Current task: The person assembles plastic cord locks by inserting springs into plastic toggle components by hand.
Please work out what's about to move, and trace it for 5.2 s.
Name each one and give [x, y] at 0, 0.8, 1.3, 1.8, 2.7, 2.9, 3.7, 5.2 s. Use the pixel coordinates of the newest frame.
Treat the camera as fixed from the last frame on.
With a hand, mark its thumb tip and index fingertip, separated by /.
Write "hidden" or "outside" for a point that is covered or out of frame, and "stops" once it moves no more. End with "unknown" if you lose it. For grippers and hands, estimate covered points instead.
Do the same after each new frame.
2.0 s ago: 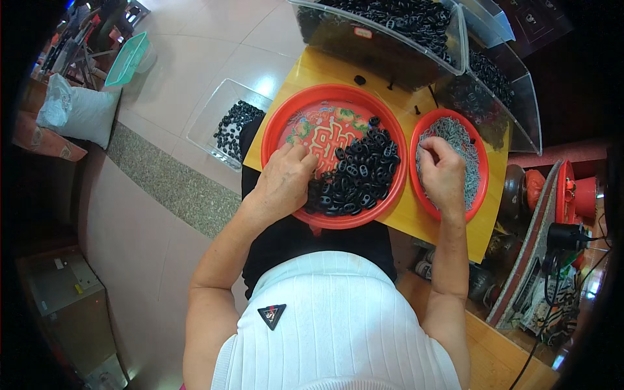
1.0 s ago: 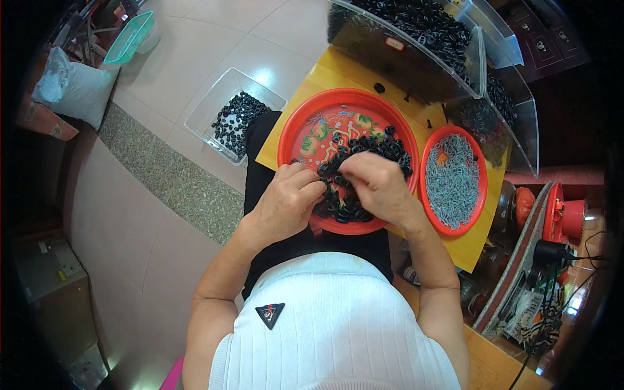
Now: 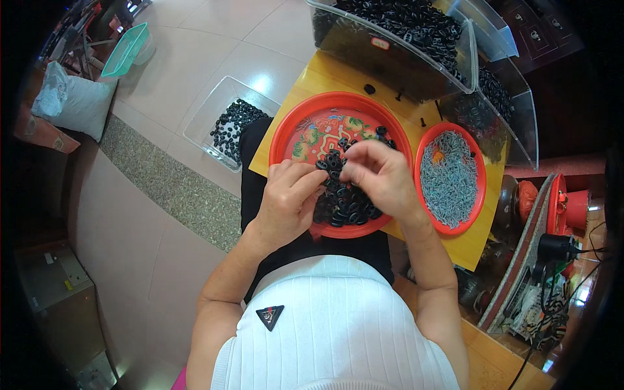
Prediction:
black plastic cord lock plunger: hidden hidden hidden [352, 192] [350, 203] [347, 205] [347, 198] [346, 197]
left hand: [317, 189]/[324, 176] [308, 187]/[311, 184] [304, 180]/[304, 168] [322, 189]/[325, 181] [332, 207]/[334, 184] [334, 209]/[334, 185] [341, 206]/[343, 190] [329, 201]/[330, 189]
right hand: [348, 168]/[348, 158] [348, 138]/[346, 133] [350, 147]/[349, 141] [366, 194]/[355, 183] [351, 211]/[353, 199] [349, 213]/[351, 201] [350, 206]/[350, 201] [351, 198]/[346, 192]

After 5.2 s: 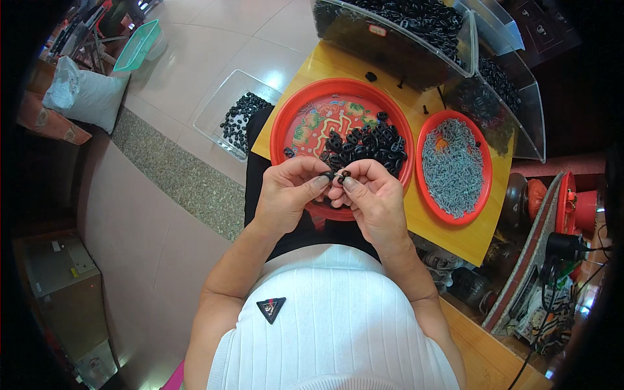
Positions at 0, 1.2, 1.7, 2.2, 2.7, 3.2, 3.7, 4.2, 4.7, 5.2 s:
black oval cord lock housing: [328, 175] [328, 183] [331, 187] [330, 186] [333, 194] [336, 186] [435, 136] hidden hidden hidden
left hand: [326, 180]/[328, 169] [323, 194]/[326, 170] [330, 198]/[334, 176] [328, 196]/[332, 176] [330, 202]/[336, 183] [334, 196]/[340, 182] [287, 197]/[283, 173] [254, 267]/[253, 261] [264, 249]/[267, 227] [256, 260]/[248, 248]
right hand: [349, 177]/[344, 172] [342, 187]/[345, 186] [340, 188]/[343, 188] [338, 187]/[340, 187] [341, 194]/[340, 189] [338, 188]/[338, 187] [443, 142]/[438, 144] [514, 137]/[510, 134] [323, 231]/[317, 228] [314, 239]/[312, 240]

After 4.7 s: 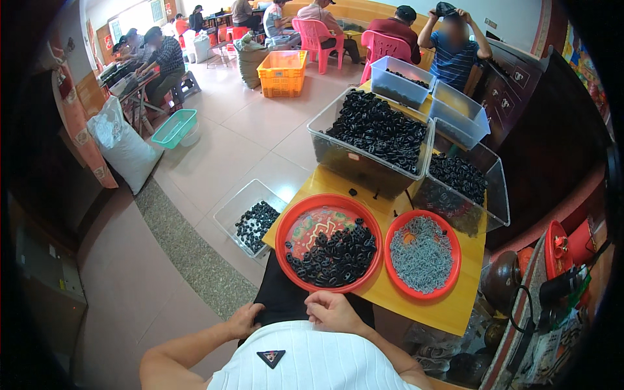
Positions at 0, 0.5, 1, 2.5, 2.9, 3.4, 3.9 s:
left hand: [260, 327]/[264, 309] [250, 335]/[245, 324] [264, 334]/[262, 331] [252, 343]/[253, 336] [261, 337]/[257, 331] [250, 357]/[242, 351] [255, 340]/[253, 330]
right hand: [309, 306]/[305, 305] [303, 317]/[301, 318] [300, 316]/[299, 317] [300, 317]/[298, 317] [301, 322]/[300, 324] [302, 322]/[300, 322] [326, 308]/[323, 304]

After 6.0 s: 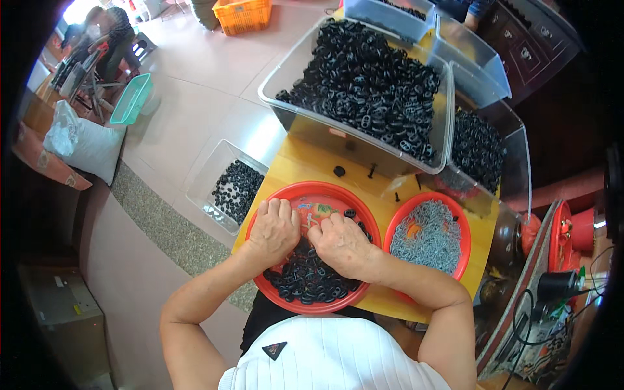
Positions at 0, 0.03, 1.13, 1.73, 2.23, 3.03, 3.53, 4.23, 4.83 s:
black plastic cord lock plunger: hidden hidden [332, 266] [308, 274] [308, 272] [310, 273] [345, 265] [348, 270] [326, 279]
small metal spring: hidden hidden hidden [300, 274] [301, 272] [306, 274] [340, 268] [342, 272] [320, 280]
left hand: [292, 226]/[287, 218] [292, 226]/[288, 218] [289, 238]/[290, 236] [291, 273]/[291, 264] [293, 271]/[292, 264] [299, 276]/[297, 267] outside [287, 294]/[288, 287] [290, 274]/[296, 263]
right hand: [328, 244]/[325, 236] [328, 243]/[324, 236] [336, 268]/[333, 265] [312, 279]/[309, 273] [309, 276]/[310, 273] [311, 278]/[312, 278] [347, 269]/[348, 267] [349, 273]/[351, 270] [327, 283]/[324, 276]

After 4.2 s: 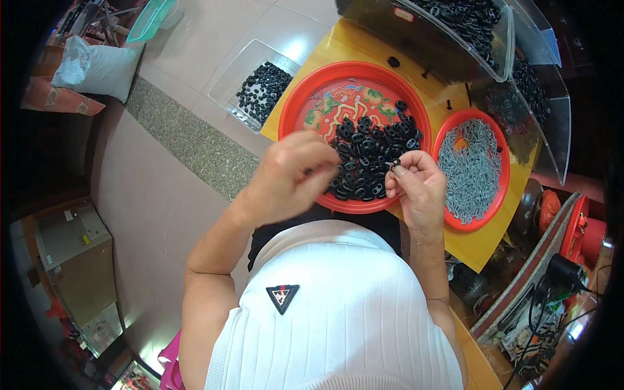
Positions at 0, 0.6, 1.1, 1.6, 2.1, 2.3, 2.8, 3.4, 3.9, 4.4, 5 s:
black plastic cord lock plunger: [396, 163] [371, 169] [354, 167] [358, 166] [357, 168] [355, 169] hidden hidden hidden hidden hidden
small metal spring: [389, 164] [364, 169] [349, 168] hidden hidden hidden hidden hidden hidden hidden hidden
black oval cord lock housing: hidden hidden [342, 166] [344, 164] [345, 167] [345, 170] [344, 169] [348, 177] [349, 179] hidden hidden
left hand: [328, 175]/[331, 165] [331, 156]/[339, 145] [332, 168]/[341, 153] [338, 175]/[343, 153] [339, 180]/[341, 156] [342, 182]/[345, 158] [339, 180]/[343, 158] [345, 185]/[349, 165] [349, 189]/[355, 172] [318, 169]/[318, 143] [328, 141]/[344, 132]
right hand: [397, 166]/[400, 164] [371, 173]/[369, 166] [358, 170]/[353, 165] [359, 170]/[357, 164] [355, 173]/[357, 166] [353, 175]/[355, 168] [355, 171]/[351, 163] [355, 176]/[353, 168] [353, 178]/[352, 171] [515, 124]/[513, 114] [390, 127]/[388, 120]

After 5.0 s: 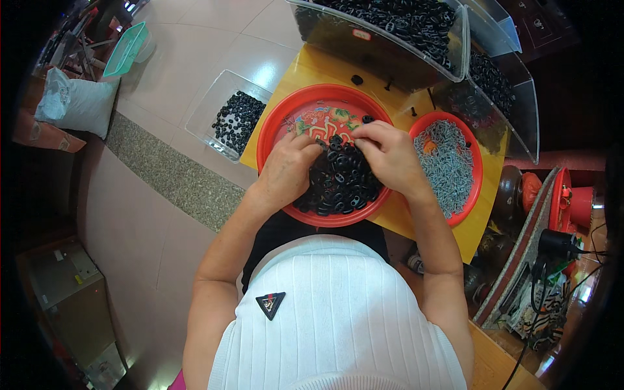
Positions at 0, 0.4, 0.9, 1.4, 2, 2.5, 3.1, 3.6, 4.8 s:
black plastic cord lock plunger: hidden hidden hidden [347, 140] [328, 171] [339, 166] [324, 179] [325, 182] [359, 176]
small metal spring: hidden hidden hidden hidden [322, 169] [311, 167] [319, 177] [322, 181] [353, 174]
left hand: [305, 162]/[319, 152] [297, 160]/[305, 152] [309, 132]/[310, 124] [308, 146]/[309, 137] [319, 173]/[321, 169] [303, 171]/[304, 163] [312, 175]/[314, 170] [317, 181]/[317, 178] [319, 146]/[329, 137]
right hand: [361, 142]/[358, 135] [346, 136]/[337, 129] [348, 143]/[348, 137] [351, 140]/[352, 136] [334, 168]/[333, 165] [342, 166]/[339, 163] [325, 184]/[324, 179] [326, 186]/[327, 183] [361, 177]/[360, 174]

